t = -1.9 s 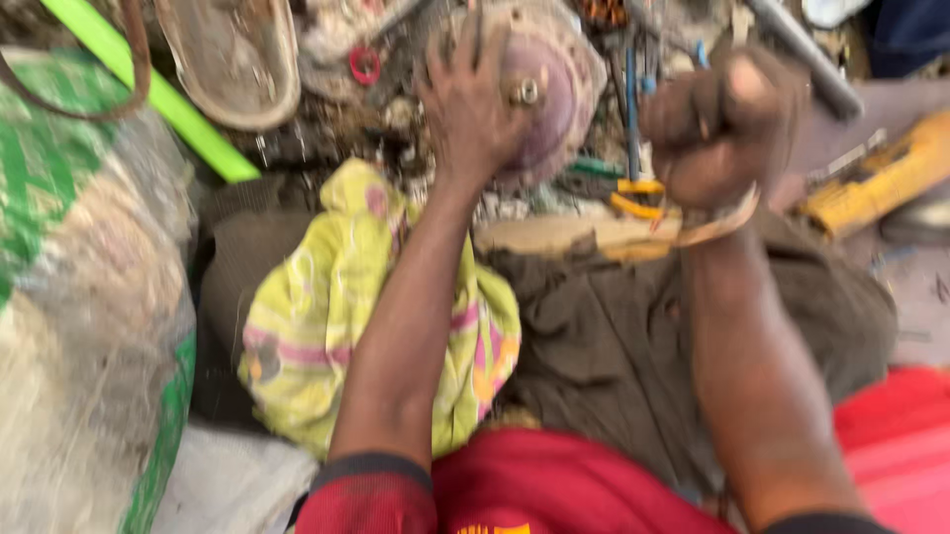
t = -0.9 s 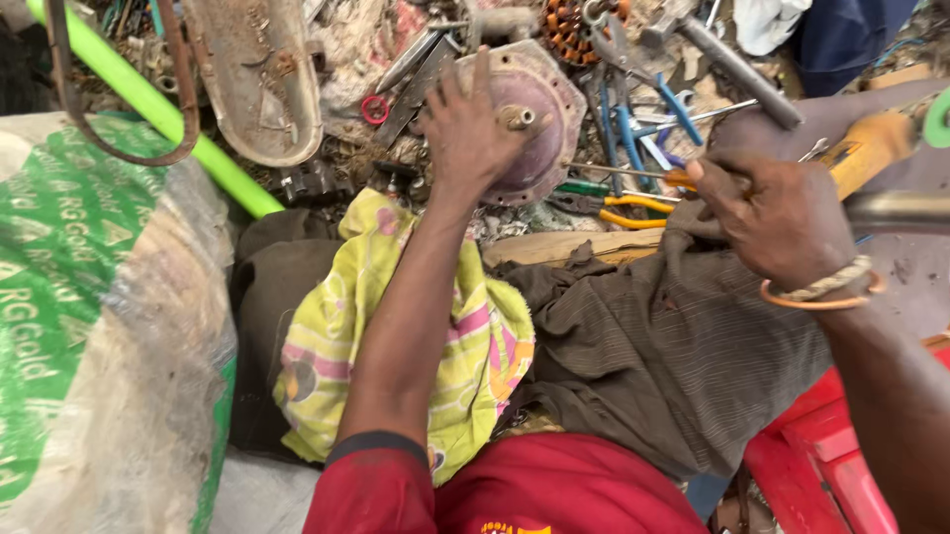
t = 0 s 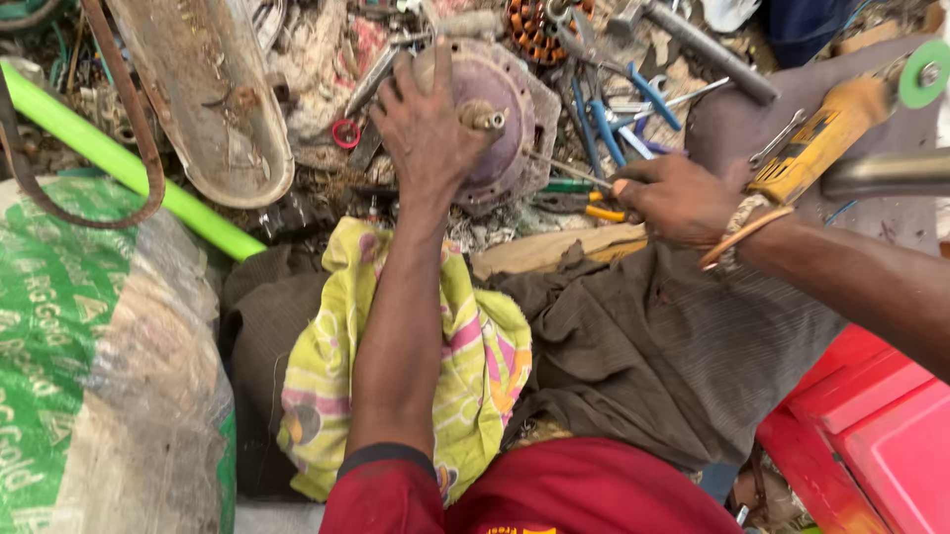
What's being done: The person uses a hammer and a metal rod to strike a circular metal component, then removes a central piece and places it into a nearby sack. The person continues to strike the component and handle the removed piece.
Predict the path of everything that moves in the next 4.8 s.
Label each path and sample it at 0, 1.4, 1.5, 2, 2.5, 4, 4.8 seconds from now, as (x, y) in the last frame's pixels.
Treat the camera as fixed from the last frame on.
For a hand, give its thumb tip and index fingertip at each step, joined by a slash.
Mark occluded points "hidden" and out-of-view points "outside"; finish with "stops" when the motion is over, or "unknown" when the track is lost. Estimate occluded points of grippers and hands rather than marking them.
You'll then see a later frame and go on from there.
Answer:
orange-handled screwdriver: (594, 179) (592, 156) (591, 157) (586, 158) (585, 165) (600, 167) (590, 164)
left hand: (499, 127)/(437, 39) (477, 114)/(429, 33) (492, 120)/(428, 38) (502, 121)/(425, 34) (494, 121)/(428, 40) (498, 123)/(433, 40) (486, 126)/(429, 51)
right hand: (620, 179)/(619, 185) (638, 173)/(608, 139) (629, 178)/(621, 148) (618, 181)/(603, 159) (599, 177)/(596, 162) (622, 181)/(611, 160) (619, 183)/(594, 149)

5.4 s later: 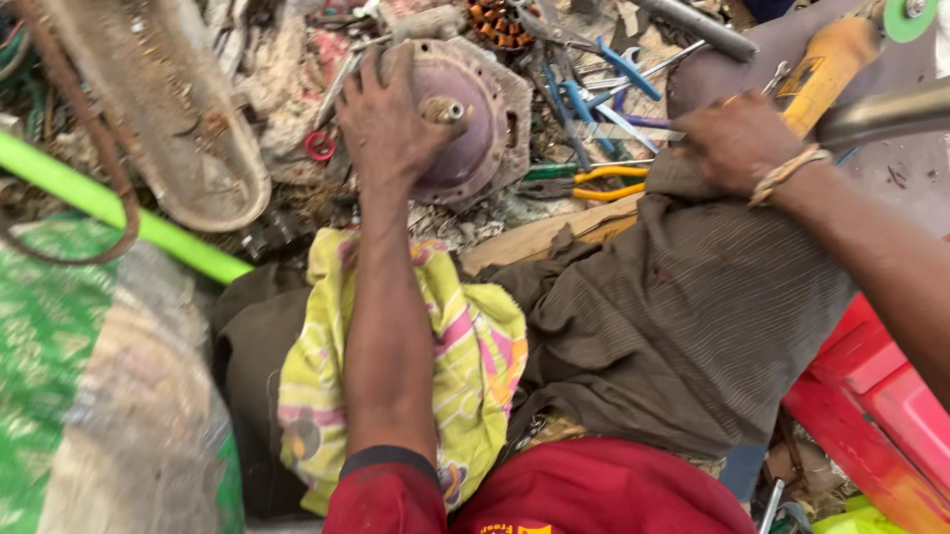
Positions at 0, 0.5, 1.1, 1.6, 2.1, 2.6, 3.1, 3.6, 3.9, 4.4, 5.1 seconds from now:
purple motor cover with rim holes: (441, 122) (445, 119) (441, 121) (445, 124) (446, 123) (447, 122) (422, 112) (444, 122) (448, 109) (450, 120) (445, 119)
orange-handled screwdriver: (574, 156) (584, 165) (616, 151) (616, 151) (616, 151) (616, 151) (616, 151) (616, 151) (616, 151) (611, 191) (570, 157)
metal-handled hammer: (701, 27) (701, 27) outside (592, 119) (777, 170) (767, 204) (662, 125) outside (635, 42) stops
left hand: (464, 131)/(403, 45) (466, 138)/(414, 45) (465, 141)/(414, 44) (473, 130)/(400, 49) (478, 123)/(401, 47) (476, 112)/(407, 38) (453, 111)/(371, 39) (476, 125)/(405, 38) (479, 114)/(413, 31) (482, 119)/(408, 40) (478, 136)/(412, 46)
right hand: (689, 155)/(679, 135) (590, 148)/(592, 134) (663, 29)/(676, 19) (574, 181)/(580, 176) (794, 187)/(750, 186) (764, 210)/(747, 206) (637, 160)/(634, 166) (669, 7)/outside (643, 123)/(637, 115) (637, 153)/(639, 156) (622, 193)/(622, 171)

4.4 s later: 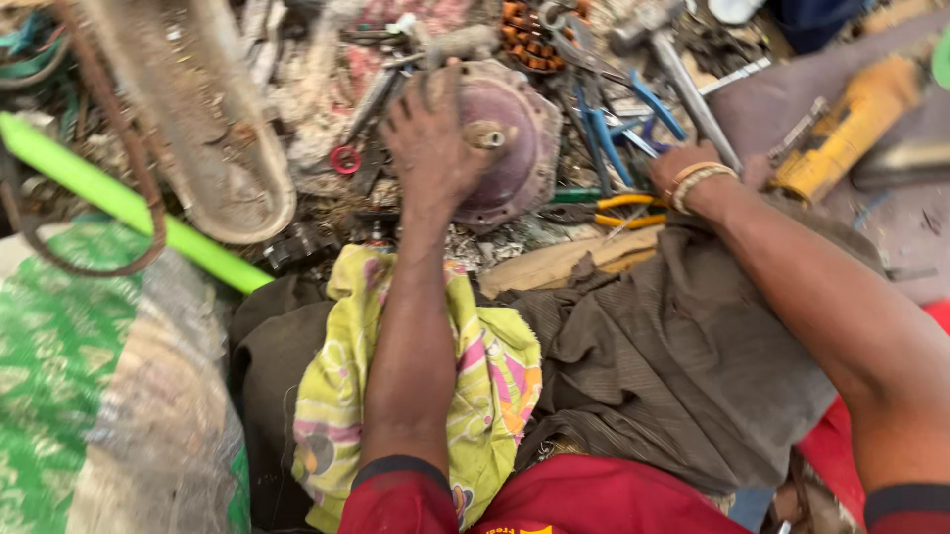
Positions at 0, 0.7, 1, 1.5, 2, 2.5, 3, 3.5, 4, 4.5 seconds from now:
orange-handled screwdriver: (635, 217) (611, 199) (603, 206) (605, 196) (600, 160) (592, 166) (572, 143) (568, 157) (616, 183) (639, 136)
left hand: (515, 143)/(448, 59) (511, 159)/(451, 66) (512, 159)/(455, 66) (518, 156)/(451, 66) (513, 151)/(432, 69) (514, 153)/(434, 73) (513, 156)/(446, 79) (508, 155)/(427, 67) (557, 136)/(557, 116) (579, 147)/(572, 122)
right hand: (664, 179)/(665, 181) (655, 233)/(656, 210) (650, 240)/(645, 210) (643, 210)/(643, 192) (654, 177)/(649, 166) (651, 171)/(639, 161) (669, 176)/(620, 143) (621, 162)/(632, 145) (629, 167)/(629, 141) (586, 149)/(595, 124)

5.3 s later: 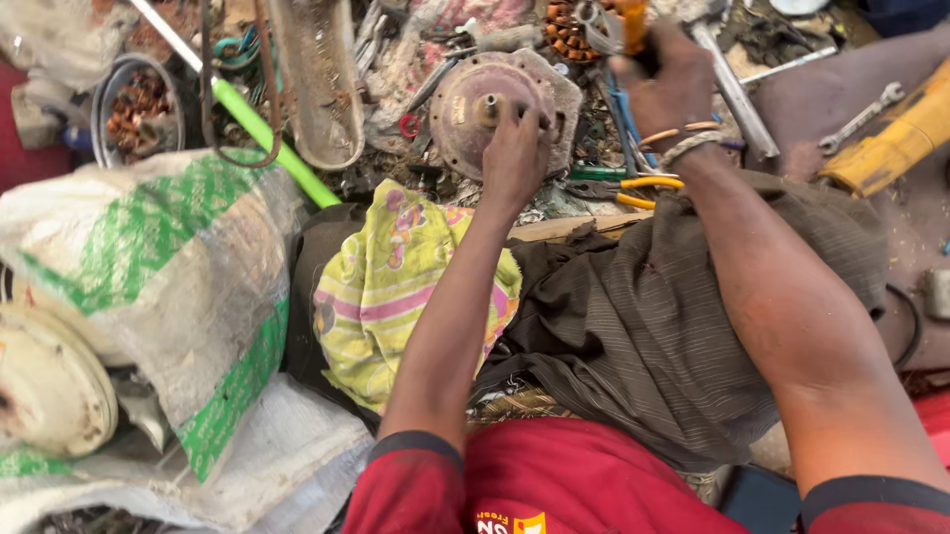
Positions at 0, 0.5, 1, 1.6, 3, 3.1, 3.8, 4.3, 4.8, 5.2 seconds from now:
purple motor cover with rim holes: (490, 116) (476, 132) (476, 132) (476, 132) (475, 123) (474, 123) (435, 44) (481, 98) hidden hidden
purple motor housing with copper stator: hidden hidden hidden hidden hidden hidden (458, 67) (492, 121) (484, 135) (423, 104)
orange-handled screwdriver: (632, 27) (628, 59) (632, 84) (667, 56) (576, 65) stops
left hand: (550, 128)/(543, 115) (9, 473)/outside (350, 449)/(344, 432) (312, 195)/(308, 153) (421, 116)/(434, 142) (421, 115)/(434, 141) (407, 100)/(391, 72) (424, 117)/(453, 167) (430, 128)/(460, 145) (363, 102)/(375, 94)
right hand: (620, 62)/(634, 38) (661, 81)/(671, 68) (670, 107)/(689, 89) (706, 73)/(716, 61) (494, 119)/(537, 83) (497, 109)/(541, 87) outside (533, 59)/(535, 63) (504, 84)/(524, 81) (458, 81)/(481, 54)

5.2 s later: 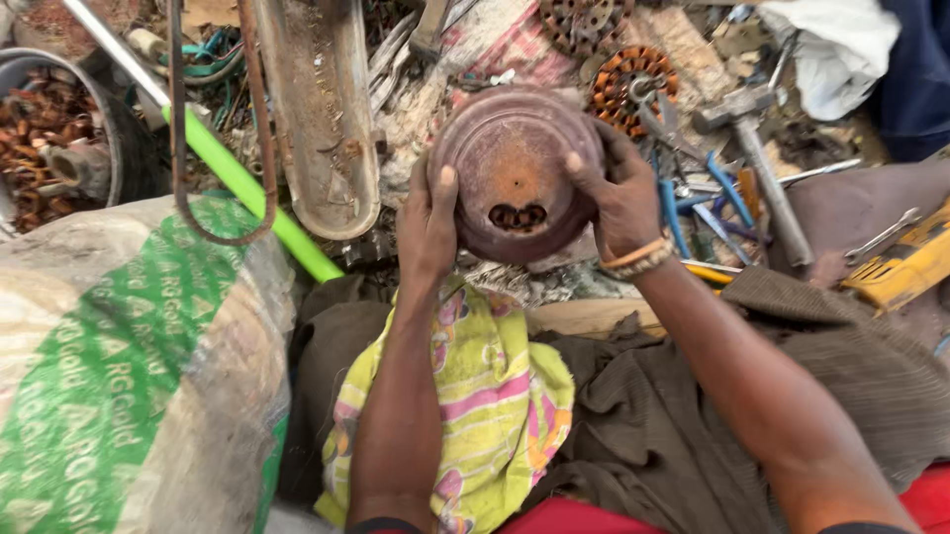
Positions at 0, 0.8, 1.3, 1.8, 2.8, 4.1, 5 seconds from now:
purple motor cover with rim holes: hidden hidden hidden (511, 173) (529, 157) (529, 157) (509, 160)
purple motor housing with copper stator: (515, 174) (511, 162) (532, 152) (597, 152) (658, 165) (628, 135) (628, 135)
left hand: (448, 169)/(439, 142) (446, 153)/(427, 142) (448, 157)/(457, 130) (464, 149)/(452, 126) (530, 210)/(521, 186) (461, 167)/(418, 139) (458, 178)/(448, 159)
right hand: (573, 159)/(587, 120) (561, 155)/(576, 127) (604, 143)/(588, 120) (610, 163)/(633, 134) (577, 213)/(589, 151) (454, 168)/(459, 128) (600, 247)/(609, 218)

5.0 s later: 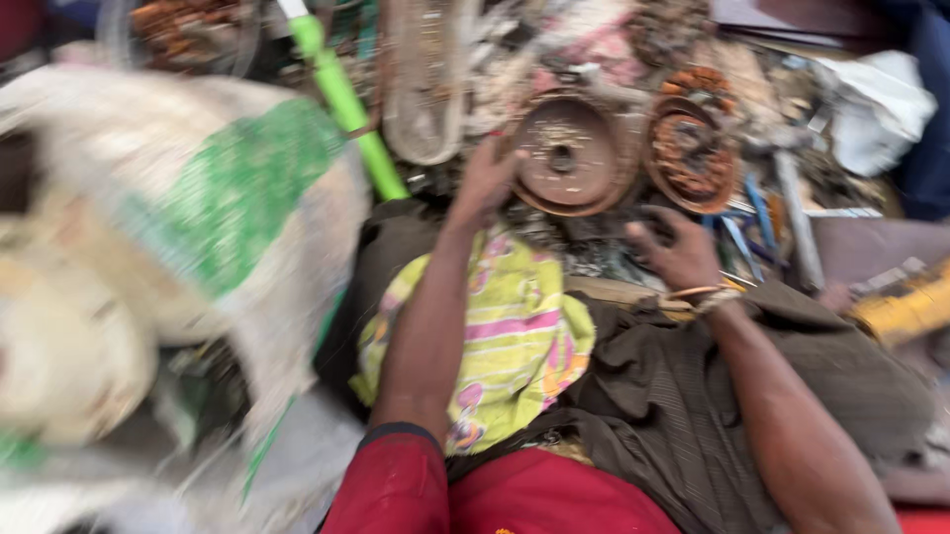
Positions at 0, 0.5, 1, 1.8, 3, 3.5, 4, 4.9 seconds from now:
purple motor cover with rim holes: (567, 153) (589, 118) (155, 179) (38, 298) (67, 261) stops
purple motor housing with copper stator: (690, 154) (690, 154) (690, 154) (690, 154) (717, 150) (711, 144) (848, 102) (706, 163)
left hand: (525, 149)/(518, 136) (491, 282)/(477, 234) (239, 491)/(229, 475) (247, 496)/(244, 481) (221, 372)/(159, 374) (226, 364)/(162, 367) (209, 354)/(135, 364) (185, 345)/(119, 354)
right hand: (634, 233)/(645, 216) (609, 158)/(597, 125) (126, 188)/(96, 146) (91, 346)/outside (669, 216)/(701, 152) (683, 173)/(686, 123) (894, 86)/(949, 62) (686, 150)/(725, 117)

